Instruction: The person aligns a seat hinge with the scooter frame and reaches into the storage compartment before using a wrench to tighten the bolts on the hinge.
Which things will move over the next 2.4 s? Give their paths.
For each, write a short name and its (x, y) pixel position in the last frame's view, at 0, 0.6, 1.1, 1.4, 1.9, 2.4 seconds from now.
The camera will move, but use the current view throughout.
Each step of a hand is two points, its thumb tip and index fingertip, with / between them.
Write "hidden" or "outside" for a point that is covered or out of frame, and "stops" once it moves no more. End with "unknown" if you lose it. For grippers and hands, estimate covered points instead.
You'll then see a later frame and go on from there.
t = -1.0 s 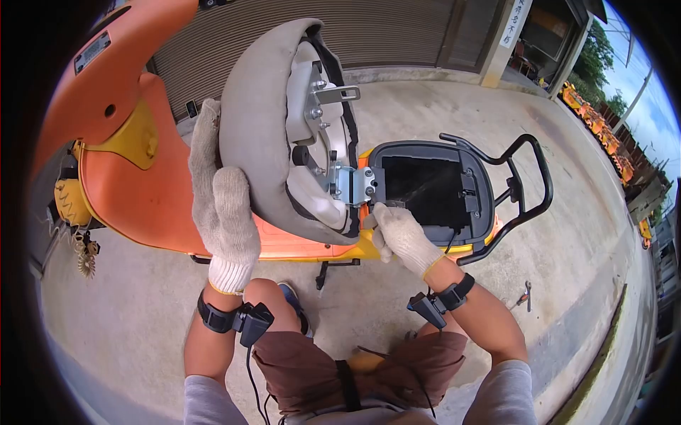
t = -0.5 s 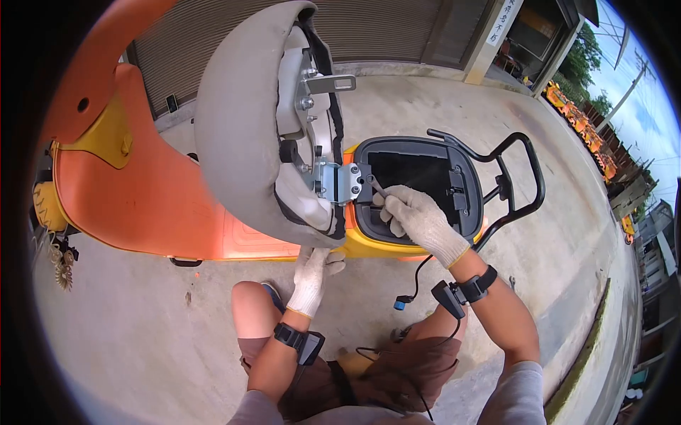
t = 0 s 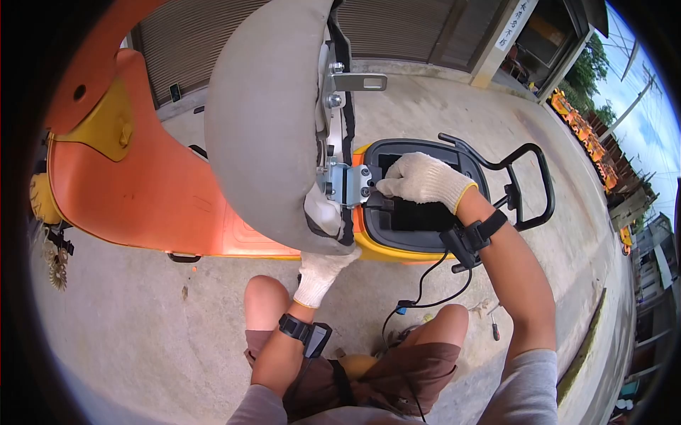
gray scooter seat with metal hinge: (279, 125) (281, 131) (289, 126) (295, 122) (302, 121) (286, 123)
small metal wrench: (377, 189) (383, 184) (388, 179) (376, 187) (374, 238) (377, 190)
right hand: (383, 187)/(400, 191) (375, 206)/(371, 232) (399, 186)/(386, 191) (383, 185)/(399, 195) (368, 205)/(362, 228) (390, 192)/(385, 196)

